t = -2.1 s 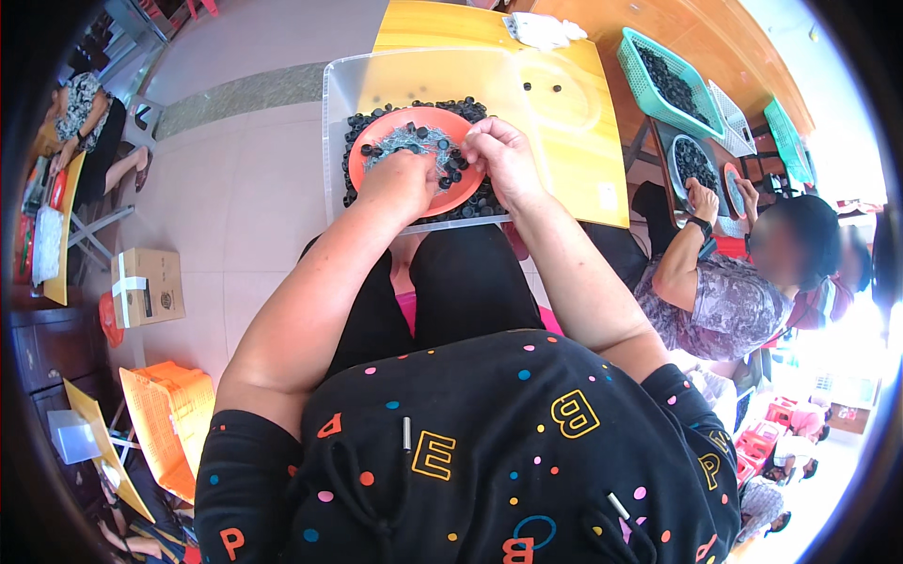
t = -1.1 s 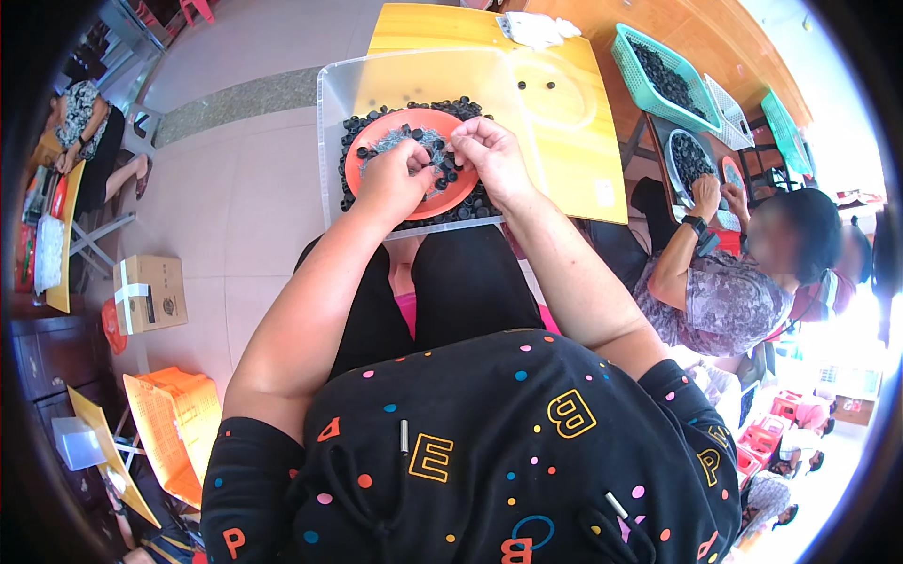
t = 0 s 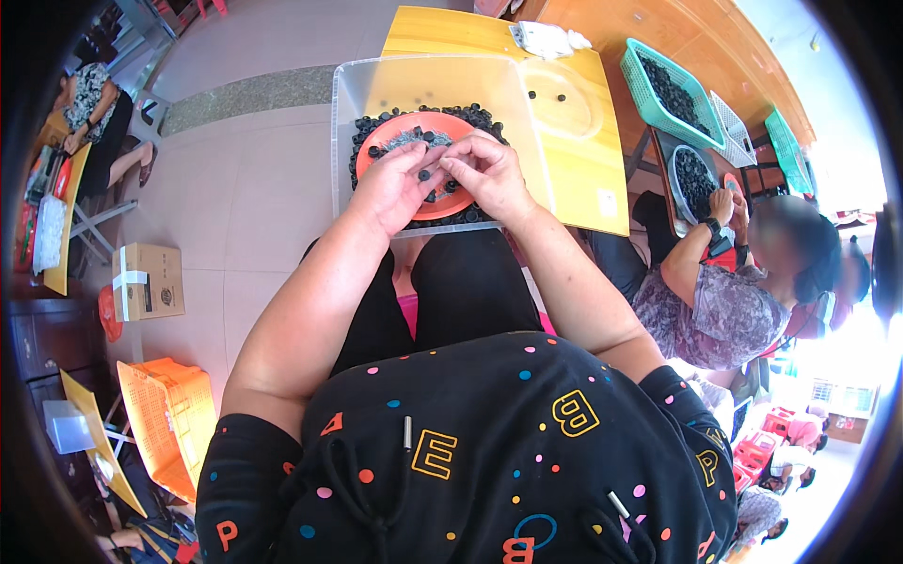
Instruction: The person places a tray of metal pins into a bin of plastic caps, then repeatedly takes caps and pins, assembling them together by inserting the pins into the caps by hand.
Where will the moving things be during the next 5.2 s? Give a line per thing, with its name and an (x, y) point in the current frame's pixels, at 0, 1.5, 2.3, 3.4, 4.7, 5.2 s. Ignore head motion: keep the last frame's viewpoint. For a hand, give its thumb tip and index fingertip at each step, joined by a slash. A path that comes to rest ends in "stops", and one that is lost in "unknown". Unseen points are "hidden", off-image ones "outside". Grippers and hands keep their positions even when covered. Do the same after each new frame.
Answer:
black plastic cap: (425, 175) (422, 165) (438, 160) (433, 157) (432, 159) (439, 152)
left hand: (424, 139)/(433, 138) (419, 144)/(431, 141) (433, 161)/(434, 145) (423, 153)/(434, 142) (423, 152)/(434, 143) (429, 146)/(440, 136)
right hand: (450, 160)/(449, 158) (434, 172)/(433, 169) (453, 156)/(450, 145) (442, 163)/(447, 149) (440, 167)/(441, 140) (442, 160)/(441, 135)

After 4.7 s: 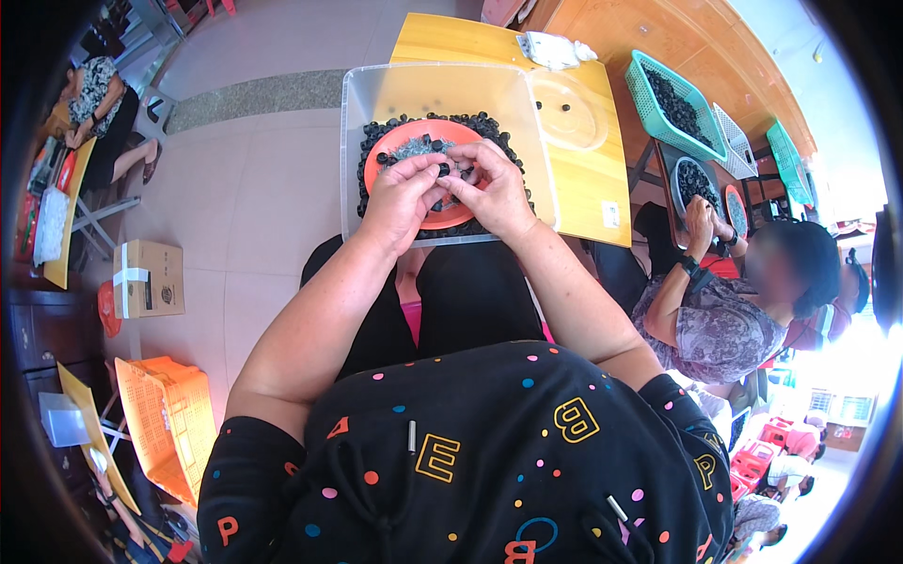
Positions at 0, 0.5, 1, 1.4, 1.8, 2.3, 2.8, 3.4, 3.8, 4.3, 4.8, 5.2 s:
orange tray of metal pins: (430, 171) (430, 171) (430, 171) (430, 171) (430, 171) (434, 164) (431, 159) (430, 154) stops
black plastic cap: (443, 169) (451, 162) (458, 158) (469, 157) (576, 104) (578, 97) stops
black plastic cap: hidden hidden hidden hidden hidden hidden hidden hidden hidden (505, 160) (449, 180) (404, 163)
left hand: (436, 163)/(447, 153) (443, 157)/(453, 148) (448, 153)/(463, 143) (460, 155)/(469, 143) (440, 176)/(440, 164) (457, 187)/(454, 181) (460, 173)/(457, 171) (442, 170)/(445, 158) (428, 164)/(432, 152) (424, 162)/(424, 156) (441, 166)/(452, 168) (398, 152)/(409, 153)
right hand: (452, 177)/(454, 151) (455, 170)/(454, 146) (463, 163)/(461, 145) (472, 163)/(474, 149) (578, 101)/(580, 100) (523, 174)/(523, 175) (523, 192)/(518, 186) (504, 198)/(500, 186) (504, 198)/(507, 190) (510, 166)/(506, 153) (457, 185)/(445, 164) (442, 168)/(435, 165)

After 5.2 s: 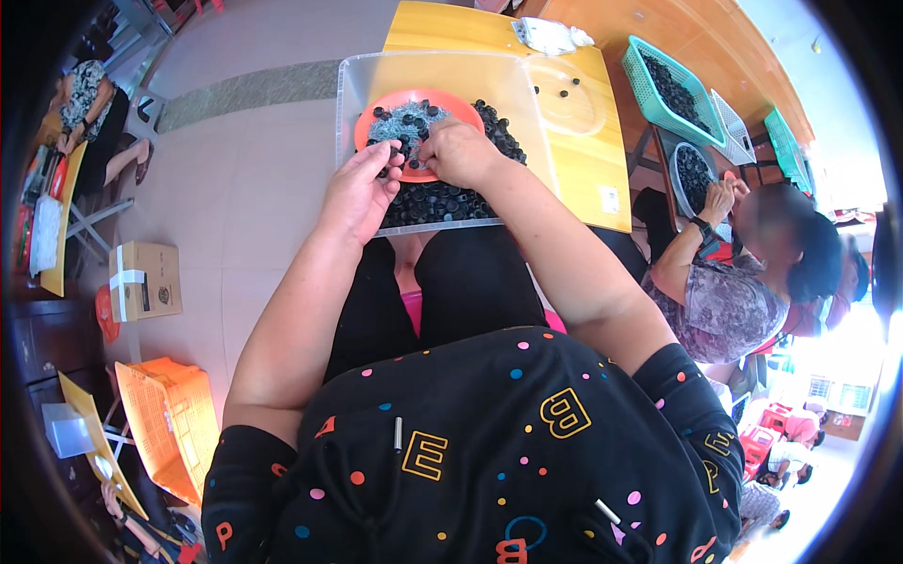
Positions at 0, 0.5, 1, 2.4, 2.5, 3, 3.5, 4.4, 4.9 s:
black plastic cap: (395, 152) (390, 151) (404, 161) (458, 242) (466, 252) (520, 310) (496, 316) (509, 314) (516, 318)
left hand: (388, 142)/(400, 142) (381, 144)/(392, 144) (394, 155)/(407, 149) (453, 225)/(471, 221) (462, 235)/(480, 229) (512, 310)/(527, 290) (484, 306)/(499, 294) (495, 298)/(514, 288) (505, 309)/(528, 294)
right hand: (436, 156)/(428, 154) (428, 158)/(425, 158) (435, 145)/(434, 147) (486, 239)/(487, 236) (494, 251)/(493, 245) (531, 319)/(534, 298) (529, 315)/(532, 300) (522, 323)/(526, 303) (515, 327)/(535, 285)

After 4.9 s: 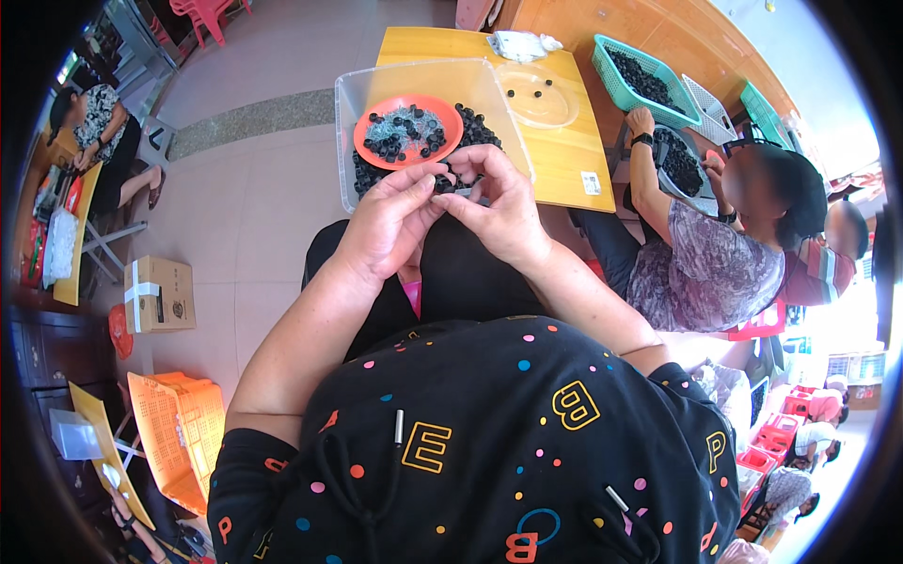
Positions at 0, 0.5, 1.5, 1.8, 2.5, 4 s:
black plastic cap: (443, 183) (448, 185) (450, 186) (451, 187) (450, 180) (560, 100)
left hand: (430, 171)/(448, 162) (431, 175)/(451, 163) (435, 171)/(460, 164) (440, 169)/(465, 163) (445, 163)/(469, 149) (398, 96)/(402, 91)
right hand: (446, 196)/(454, 157) (440, 201)/(441, 162) (447, 195)/(440, 163) (449, 194)/(443, 160) (465, 181)/(461, 146) (420, 107)/(419, 106)

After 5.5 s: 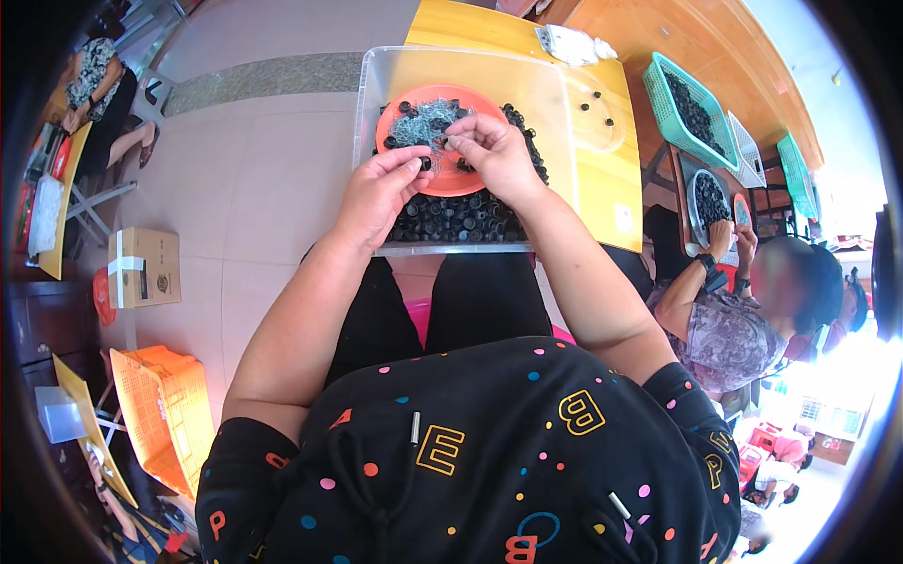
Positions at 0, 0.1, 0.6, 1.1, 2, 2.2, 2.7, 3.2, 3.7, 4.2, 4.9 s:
black plastic cap: (425, 164) (417, 159) (399, 159) (392, 168) (476, 282) (513, 362) (556, 454) (556, 436) (555, 421) (541, 432) (550, 435)
small metal pin: hidden hidden hidden hidden (484, 274) (523, 351) (564, 465) (581, 446) (594, 429) (559, 442) (555, 434)
left hand: (419, 155)/(431, 148) (408, 153)/(422, 145) (389, 148)/(402, 144) (394, 146)/(405, 144) (464, 276)/(478, 260) (502, 358)/(521, 345) (553, 452)/(569, 442) (559, 528)/(579, 524) (559, 423)/(576, 396) (533, 431)/(552, 415) (535, 430)/(561, 409)
right hand: (455, 139)/(451, 132) (445, 151)/(442, 147) (440, 165)/(435, 166) (440, 163)/(436, 161) (502, 273)/(499, 267) (541, 353)/(540, 349) (584, 463)/(594, 459) (572, 545)/(576, 560) (612, 424)/(623, 415) (577, 439)/(585, 432) (561, 445)/(577, 441)

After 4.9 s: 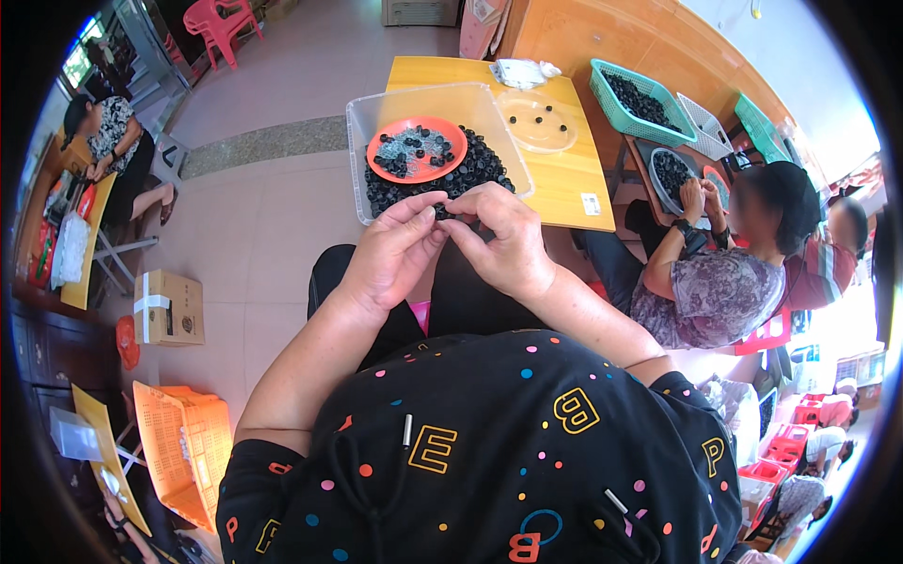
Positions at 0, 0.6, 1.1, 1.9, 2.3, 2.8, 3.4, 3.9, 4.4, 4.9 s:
black plastic cap: (440, 210) (444, 216) (449, 215) (456, 213) (465, 205) (471, 198) (469, 197) (472, 195) stops
left hand: (427, 207)/(445, 193) (429, 208)/(453, 196) (436, 207)/(460, 194) (441, 208)/(466, 197) (453, 203)/(474, 191) (456, 195)/(479, 187) (455, 191)/(477, 181) (458, 191)/(479, 179) (460, 189)/(481, 177) (456, 186)/(478, 171)
right hand: (455, 224)/(459, 206) (444, 229)/(452, 188) (447, 228)/(453, 186) (453, 224)/(456, 190) (461, 215)/(464, 188) (468, 208)/(467, 184) (462, 211)/(471, 167) (470, 206)/(469, 172) (471, 207)/(466, 173) (466, 201)/(465, 175)

